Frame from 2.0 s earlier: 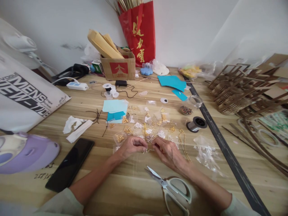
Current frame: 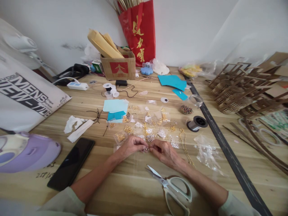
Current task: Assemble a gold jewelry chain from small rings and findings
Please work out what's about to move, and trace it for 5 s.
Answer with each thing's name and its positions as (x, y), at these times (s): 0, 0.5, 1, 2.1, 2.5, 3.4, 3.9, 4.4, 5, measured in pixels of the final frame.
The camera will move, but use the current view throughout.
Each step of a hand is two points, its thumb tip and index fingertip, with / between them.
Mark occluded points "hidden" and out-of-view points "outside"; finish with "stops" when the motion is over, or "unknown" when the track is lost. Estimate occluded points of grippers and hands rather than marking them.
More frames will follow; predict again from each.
left hand: (148, 148)/(148, 148) (148, 147)/(147, 146) (149, 151)/(147, 151) (150, 148)/(147, 151) (151, 151)/(146, 151) (149, 153)/(146, 154) (149, 153)/(147, 154) (149, 152)/(146, 154) (150, 149)/(145, 150)

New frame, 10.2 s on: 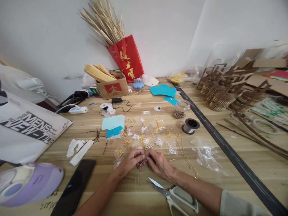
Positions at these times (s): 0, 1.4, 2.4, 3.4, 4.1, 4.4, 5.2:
right hand: (147, 158)/(146, 161) (147, 159)/(146, 164) (147, 160)/(146, 164) (146, 161)/(146, 165) (146, 163)/(145, 166) stops

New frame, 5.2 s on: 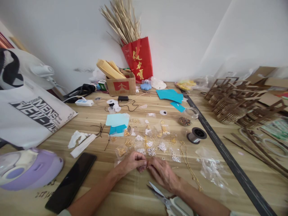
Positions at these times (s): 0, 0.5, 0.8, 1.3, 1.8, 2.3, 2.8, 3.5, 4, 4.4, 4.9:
small beaded jewelry chain: (142, 168) (141, 169) (141, 169) (142, 169) (145, 166) (147, 163) stops
right hand: (150, 167)/(148, 171) (150, 168)/(147, 171) (150, 168)/(147, 172) (150, 169)/(147, 171) (150, 166)/(148, 165) (150, 163)/(150, 166) stops

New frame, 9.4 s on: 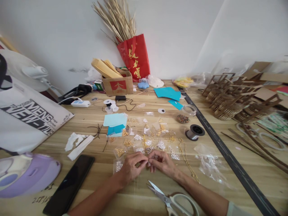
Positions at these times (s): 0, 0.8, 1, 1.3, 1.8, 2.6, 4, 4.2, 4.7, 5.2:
small beaded jewelry chain: (149, 164) (147, 162) (147, 161) (147, 161) (146, 159) (145, 160) (143, 160) stops
left hand: (147, 160)/(148, 165) (146, 157)/(145, 162) (146, 157)/(144, 162) (145, 154)/(144, 159) (146, 153)/(144, 157) (147, 155)/(143, 158) (149, 164)/(145, 161) (147, 162)/(145, 160) (144, 160)/(146, 164) (144, 160)/(143, 164)

